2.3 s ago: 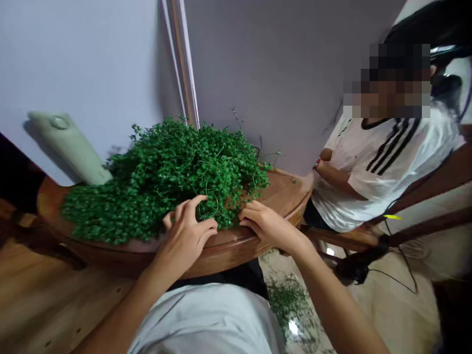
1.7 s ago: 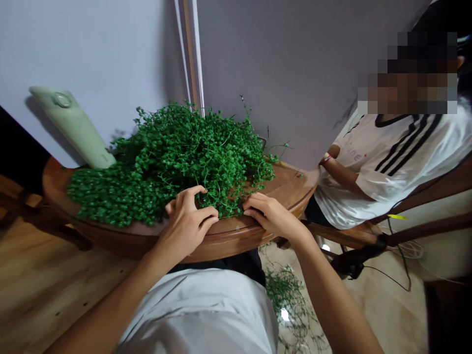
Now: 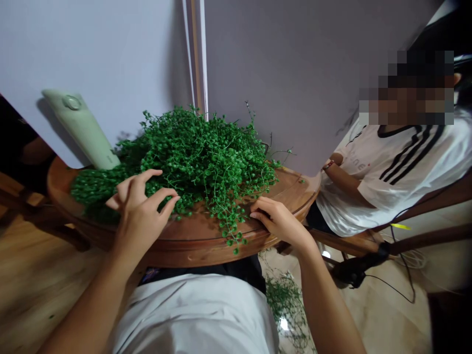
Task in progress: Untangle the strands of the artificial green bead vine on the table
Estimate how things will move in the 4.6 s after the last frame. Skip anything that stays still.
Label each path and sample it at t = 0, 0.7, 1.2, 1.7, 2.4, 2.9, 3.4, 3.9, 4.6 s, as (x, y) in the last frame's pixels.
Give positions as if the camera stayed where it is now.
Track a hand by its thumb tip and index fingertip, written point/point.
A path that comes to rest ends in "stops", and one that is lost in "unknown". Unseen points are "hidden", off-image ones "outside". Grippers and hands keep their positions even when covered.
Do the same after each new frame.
left hand: (173, 195)/(174, 199) (223, 233)/(218, 235) (226, 231)/(226, 233) (221, 226)/(224, 228) (221, 220)/(218, 222) (218, 245)/(215, 239) (219, 232)/(220, 236) (214, 228)/(214, 238) (208, 226)/(208, 240)
right hand: (252, 213)/(254, 219) (251, 213)/(254, 218) (251, 221)/(251, 222) (241, 224)/(235, 227) (237, 246)/(235, 237) (233, 234)/(232, 235) (229, 232)/(229, 232) (233, 228)/(229, 237) (238, 228)/(237, 237)

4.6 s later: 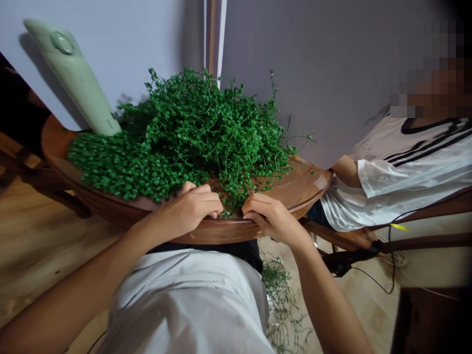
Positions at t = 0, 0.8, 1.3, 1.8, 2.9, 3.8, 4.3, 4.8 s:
left hand: (215, 207)/(213, 220) (224, 210)/(224, 216) (223, 211)/(223, 216) (221, 210)/(218, 219) (215, 210)/(215, 217) stops
right hand: (247, 212)/(245, 221) (243, 208)/(239, 213) (241, 212)/(236, 215) (243, 210)/(237, 216) (242, 204)/(240, 210) (227, 204)/(221, 208) (228, 204)/(222, 208) (223, 204)/(219, 205)

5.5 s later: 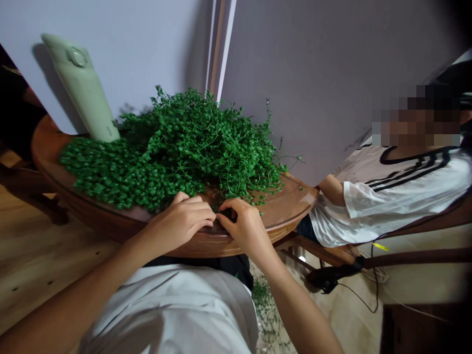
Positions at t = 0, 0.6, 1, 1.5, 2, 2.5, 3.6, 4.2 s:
left hand: (210, 219)/(212, 226) (209, 218)/(211, 227) (209, 217)/(211, 228) (209, 217)/(211, 227) (208, 219)/(208, 229) (202, 217)/(202, 234) (223, 218)/(222, 218) (223, 221)/(225, 224)
right hand: (219, 215)/(218, 212) (217, 216)/(212, 222) (226, 217)/(216, 222) (228, 218)/(221, 224) (226, 218)/(221, 223) (227, 218)/(221, 224) (228, 219)/(224, 224) (231, 216)/(233, 215)

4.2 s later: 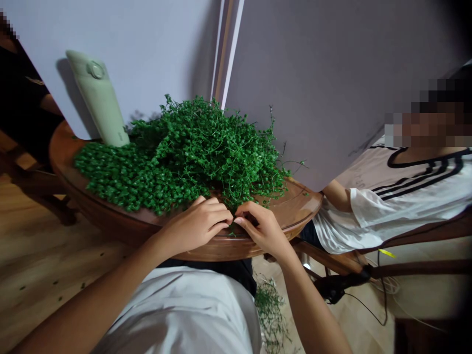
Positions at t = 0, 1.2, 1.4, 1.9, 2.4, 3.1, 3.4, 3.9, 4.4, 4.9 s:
left hand: (228, 224)/(230, 227) (227, 223)/(225, 232) (224, 224)/(220, 233) (222, 224)/(218, 234) (222, 224)/(217, 233) (221, 224)/(218, 233) (220, 225)/(217, 233) (213, 224)/(214, 232) (205, 224)/(199, 237) (202, 218)/(201, 226)
right hand: (236, 220)/(237, 219) (245, 225)/(237, 228) (246, 223)/(237, 230) (246, 223)/(238, 231) (250, 218)/(246, 223) (228, 220)/(224, 222) stops

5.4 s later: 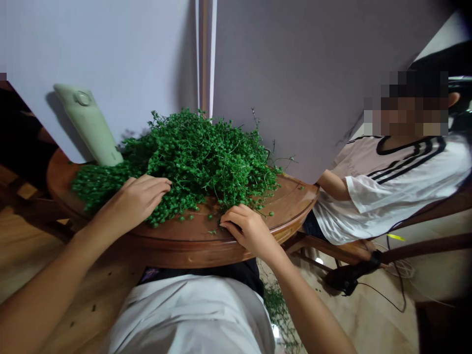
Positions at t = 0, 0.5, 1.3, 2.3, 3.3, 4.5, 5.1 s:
left hand: (162, 192)/(170, 192) (217, 223)/(222, 224) (219, 226)/(218, 232) (217, 227)/(215, 236) (210, 222)/(210, 235) (225, 224)/(225, 229) (225, 223)/(224, 234)
right hand: (222, 224)/(221, 227) (223, 225)/(222, 221) (241, 236)/(236, 233) (232, 225)/(229, 231) (236, 225)/(233, 232) stops

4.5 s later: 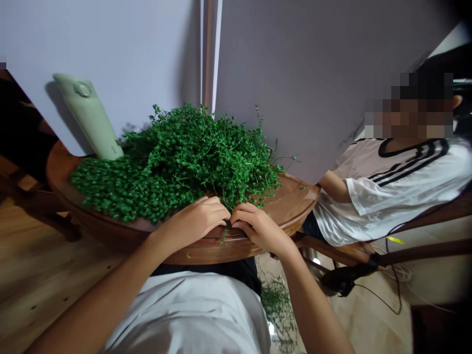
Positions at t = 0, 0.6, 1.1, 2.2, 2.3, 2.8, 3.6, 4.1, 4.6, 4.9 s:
left hand: (225, 222)/(225, 227) (226, 220)/(224, 232) (214, 219)/(214, 227) (226, 216)/(230, 218) (226, 216)/(229, 219) (217, 221)/(218, 228) (169, 193)/(176, 192) (228, 223)/(230, 223) (229, 223)/(226, 222) (228, 217)/(225, 214)
right hand: (236, 221)/(232, 229) (237, 221)/(232, 229) (237, 222)/(233, 229) (238, 223)/(233, 230) (238, 223)/(233, 230) (240, 223)/(233, 231) (237, 221)/(235, 230) (235, 224)/(232, 230) (236, 219)/(231, 221) (237, 213)/(233, 214)

